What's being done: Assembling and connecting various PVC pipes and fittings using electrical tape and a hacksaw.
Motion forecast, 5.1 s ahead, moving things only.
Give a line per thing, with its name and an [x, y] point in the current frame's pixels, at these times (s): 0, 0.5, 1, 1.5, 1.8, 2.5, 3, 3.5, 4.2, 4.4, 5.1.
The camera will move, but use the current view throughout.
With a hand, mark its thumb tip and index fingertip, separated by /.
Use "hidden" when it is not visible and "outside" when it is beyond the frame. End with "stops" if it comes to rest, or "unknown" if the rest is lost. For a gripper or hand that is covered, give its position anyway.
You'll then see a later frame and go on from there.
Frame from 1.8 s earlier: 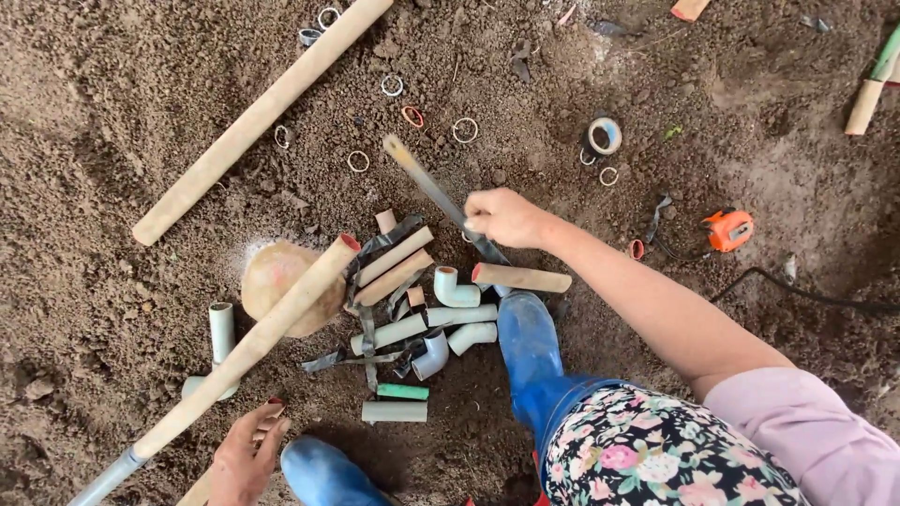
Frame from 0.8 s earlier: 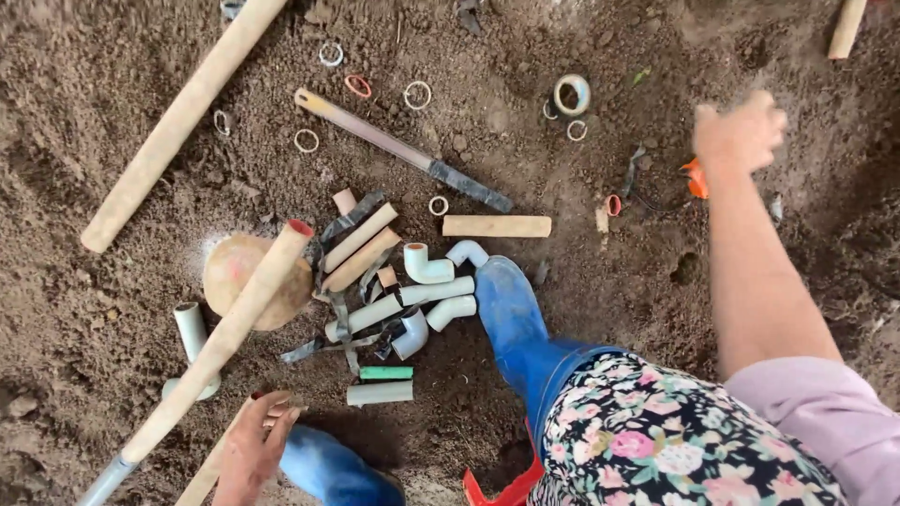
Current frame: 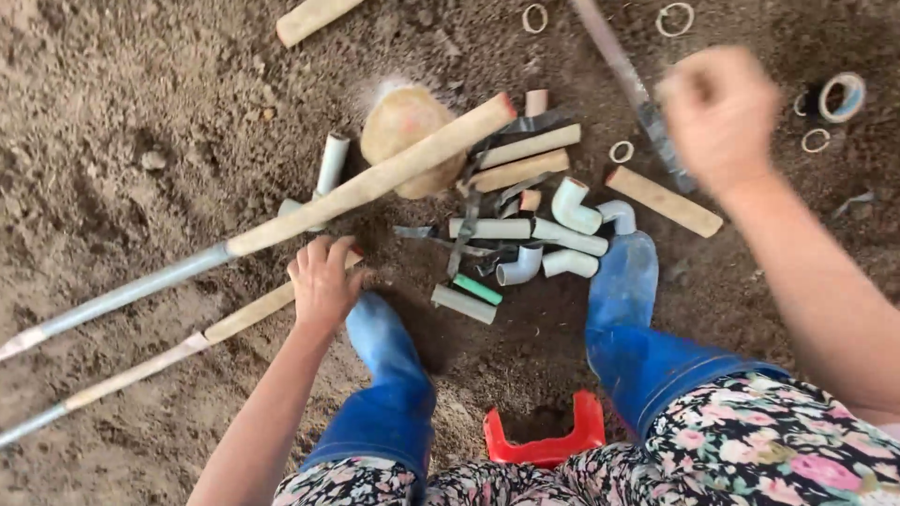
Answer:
long thick tan and grey pipe: [281, 228] [281, 228] [281, 228] [281, 228] [281, 228] [259, 244] [257, 245] [240, 252] [228, 254] stops
short green pipe: [477, 288] [477, 288] [476, 290] [471, 259] [501, 197] [567, 127] stops
short beige pipe: [530, 146] [530, 146] [530, 146] [530, 146] [530, 146] [522, 151] [525, 163] [525, 160] [536, 165] [534, 146] [456, 140]
short pale grey pipe: [570, 238] [582, 217] [580, 225] [578, 235] stops
left hand: [368, 273]/[348, 240] [347, 271]/[335, 252] [453, 296]/[458, 290] [458, 275]/[455, 252] [407, 223]/[393, 193] [344, 224]/[330, 186] [354, 217]/[343, 180] [412, 205]/[384, 157] [407, 181]/[395, 146] stops
right hand: [678, 72]/[674, 79] [508, 244]/[496, 217] [563, 222]/[551, 184] [489, 259]/[477, 239] [523, 206]/[507, 180] [553, 159]/[544, 152] [561, 187]/[557, 166] [553, 186]/[548, 159] [570, 173]/[570, 149] [565, 155]/[559, 141] [486, 136]/[466, 126]

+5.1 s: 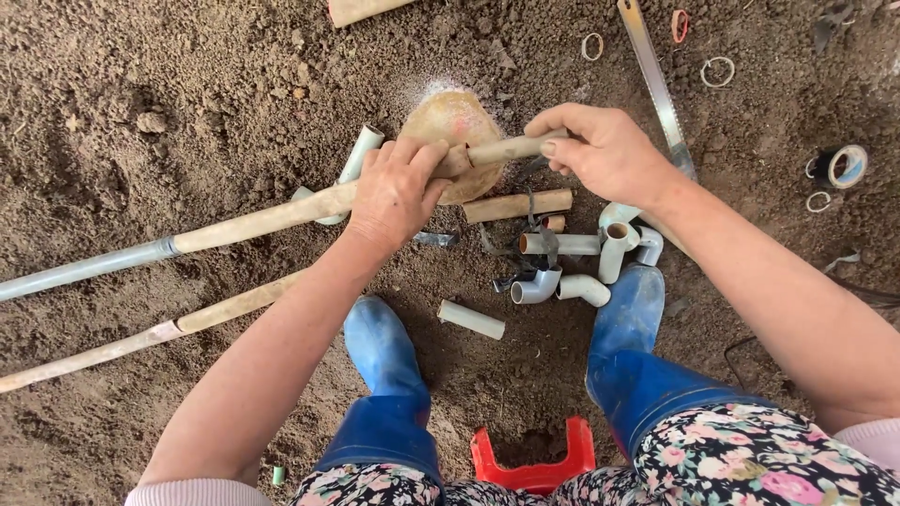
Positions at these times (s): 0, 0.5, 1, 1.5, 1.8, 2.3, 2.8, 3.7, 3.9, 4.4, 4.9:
long thin tan and grey pipe: [166, 332] [166, 332] [161, 333] [203, 334] [277, 329] [310, 300] [303, 293] [269, 303] stops
short pale grey pipe: [612, 254] [612, 254] [612, 254] [612, 254] [612, 254] hidden hidden [619, 259] [599, 215] [626, 136] [608, 135]
left hand: [447, 184]/[445, 146] [444, 189]/[445, 147] [317, 299]/[291, 263] [357, 298]/[355, 265] [457, 299]/[459, 259] [304, 308]/[295, 304] [286, 313]/[283, 294] [312, 264]/[299, 246] [328, 270]/[320, 252] [404, 207]/[391, 184] [494, 167]/[491, 141]
right hand: [552, 148]/[531, 135] [514, 163]/[508, 116] [595, 132]/[596, 112] [518, 210]/[511, 199] [511, 285]/[502, 253] [542, 255]/[538, 232] [517, 257]/[508, 214] [608, 262]/[614, 241] [608, 198]/[625, 197] [666, 118]/[663, 122] [642, 126]/[636, 120]

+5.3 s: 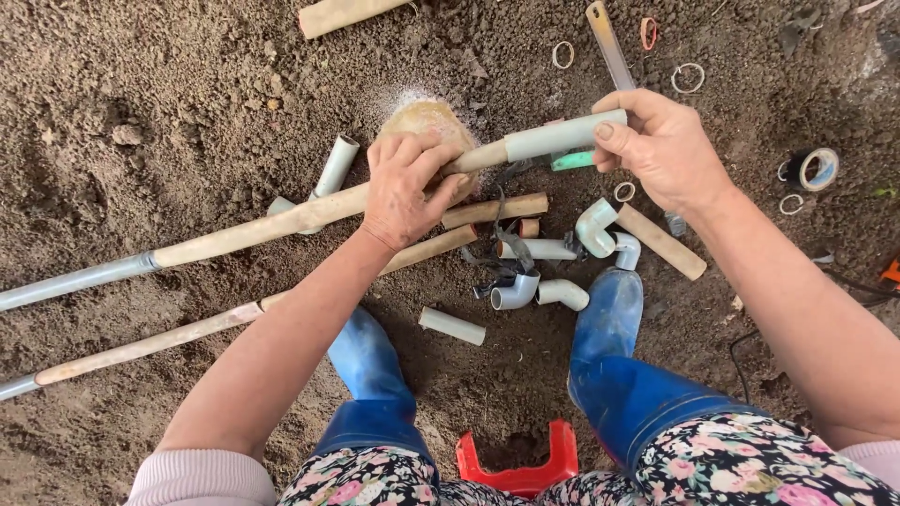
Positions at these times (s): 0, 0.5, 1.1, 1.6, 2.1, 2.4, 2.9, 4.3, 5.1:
long thick tan and grey pipe: [208, 245] [207, 243] [204, 245] [201, 245] [186, 246] [183, 249] [195, 240] stops
short pale grey pipe: [565, 135] [516, 147] [493, 154] [491, 154] [460, 163] [459, 159] stops
short pale grey pipe: [539, 249] [539, 249] [539, 249] [539, 249] [539, 249] [539, 249] [539, 249] [537, 251] [572, 217]
short tan pipe with red interior: [661, 242] [661, 242] hidden hidden hidden hidden [640, 227] [582, 188] [582, 188]
left hand: [460, 175]/[457, 153] [464, 178]/[458, 151] [450, 188]/[435, 156] [448, 189]/[434, 156] [412, 192]/[405, 163] [426, 202]/[415, 149] [402, 193]/[388, 159] [404, 263]/[402, 251] [397, 269]/[395, 261]
right hand: [599, 134]/[590, 114] [544, 123]/[550, 128] [520, 137]/[530, 130] [518, 137]/[526, 128] [484, 156]/[497, 128] [490, 179]/[506, 105] [652, 256]/[663, 231] [561, 262]/[564, 246] [587, 224]/[578, 192]

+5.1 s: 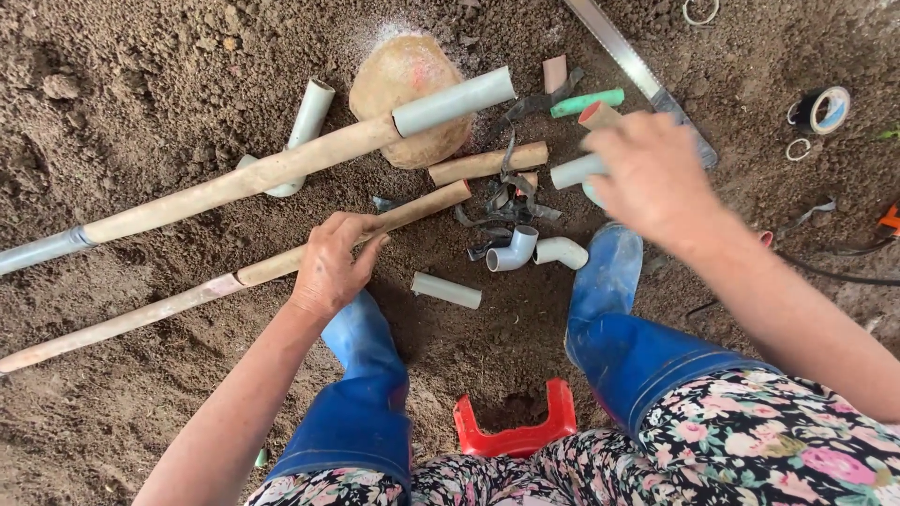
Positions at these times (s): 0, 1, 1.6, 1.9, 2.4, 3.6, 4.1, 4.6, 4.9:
long thick tan and grey pipe: [152, 214] [152, 214] [132, 220] [137, 216] stops
pale curved pipe bend: [562, 250] [553, 251] [590, 92] [559, 79] [552, 67] [607, 221] stops
blue-grey elbow fitting: [515, 253] [515, 253] [515, 253] [515, 253] [515, 253] [506, 250] [460, 203] [584, 46] [547, 66]
left hand: [387, 235]/[384, 226] [381, 236]/[377, 231] [427, 160]/[418, 110] [457, 134]/[455, 75] [453, 139]/[450, 79] [418, 243]/[404, 236] [457, 237]/[447, 184] [457, 132]/[450, 73] [452, 133]/[448, 76]
right hand: [596, 178]/[586, 143] [564, 265]/[562, 236] [577, 117]/[592, 56] [552, 100]/[555, 43] [542, 88]/[542, 37] [516, 275]/[514, 246] [478, 224]/[463, 153] [594, 45]/[604, 28] [557, 54]/[558, 47]

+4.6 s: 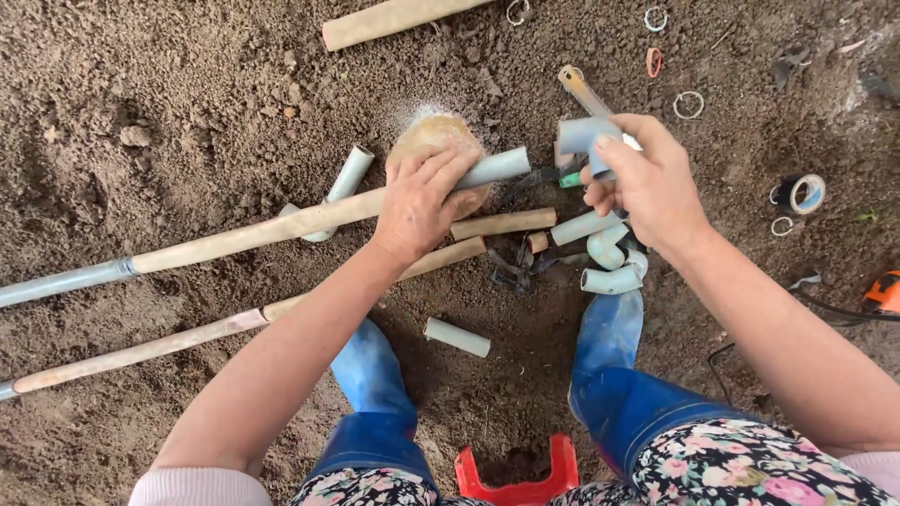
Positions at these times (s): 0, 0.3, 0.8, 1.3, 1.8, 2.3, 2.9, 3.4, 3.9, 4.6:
long thick tan and grey pipe: [193, 250] [196, 249] [193, 249] [193, 256] [191, 251] [162, 265] [168, 264] stops
short pale grey pipe: [489, 167] [490, 167] [492, 165] [481, 169] [473, 169] [449, 178] stops
blue-grey elbow fitting: [591, 138] [559, 150] [553, 149] [547, 148] [546, 151] [521, 155] [518, 160] [518, 160] [518, 160] [518, 151]
pale pipe with attached elbow: [345, 183] [345, 183] [345, 183] [345, 183] [345, 183] [345, 183] [336, 187] [323, 151] [398, 150] [676, 122]
left hand: [479, 197]/[477, 149] [474, 197]/[474, 151] [474, 192]/[473, 148] [467, 199]/[459, 155] [404, 216]/[388, 181] [379, 220]/[369, 189] [322, 181]/[319, 186] [335, 168]/[321, 171] [346, 171]/[336, 132] [388, 230]/[365, 181]
right hand: [599, 137]/[607, 123] [568, 142]/[568, 134] [561, 131]/[556, 136] [539, 158]/[541, 117] [533, 163]/[533, 126] [512, 181]/[509, 142] [547, 186]/[562, 140] [543, 203]/[545, 188] [555, 239]/[518, 158] [724, 111]/[727, 106]

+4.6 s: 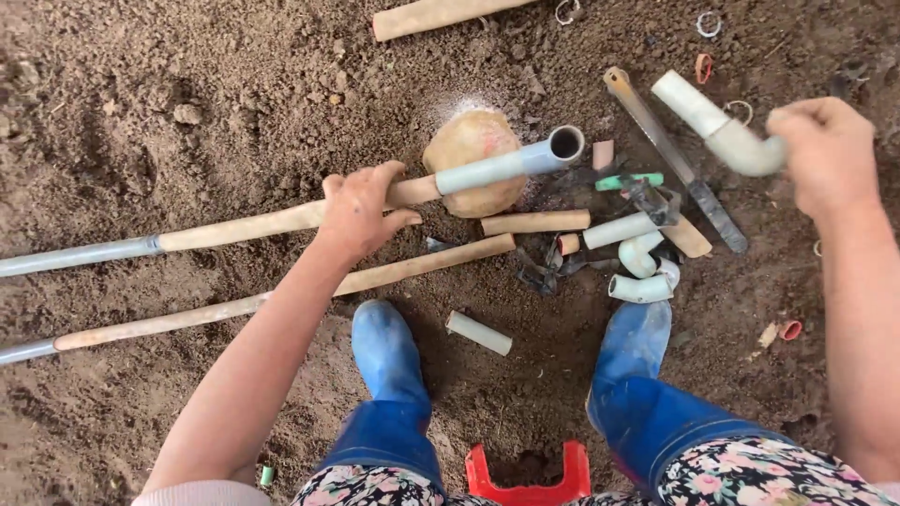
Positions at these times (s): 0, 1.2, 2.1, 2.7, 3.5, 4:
long thick tan and grey pipe: [218, 232] [199, 247] [163, 312] [194, 241] [161, 355] outside
short pale grey pipe: [481, 171] [477, 176] [473, 288] [539, 160] [637, 281] [483, 309]
blue-grey elbow fitting: [555, 150] [551, 159] [572, 272] [572, 160] [662, 288] [516, 319]
pale pipe with attached elbow: [720, 131] [733, 168] stops
left hand: [420, 220]/[402, 170] [372, 236]/[354, 185] [217, 258]/[198, 183] [179, 258]/[162, 248] [47, 328]/[66, 333] outside
right hand: [773, 122]/[775, 116] [660, 30]/[645, 46] outside [441, 193]/[435, 174] [494, 318]/[462, 269] [400, 314]/[392, 280]

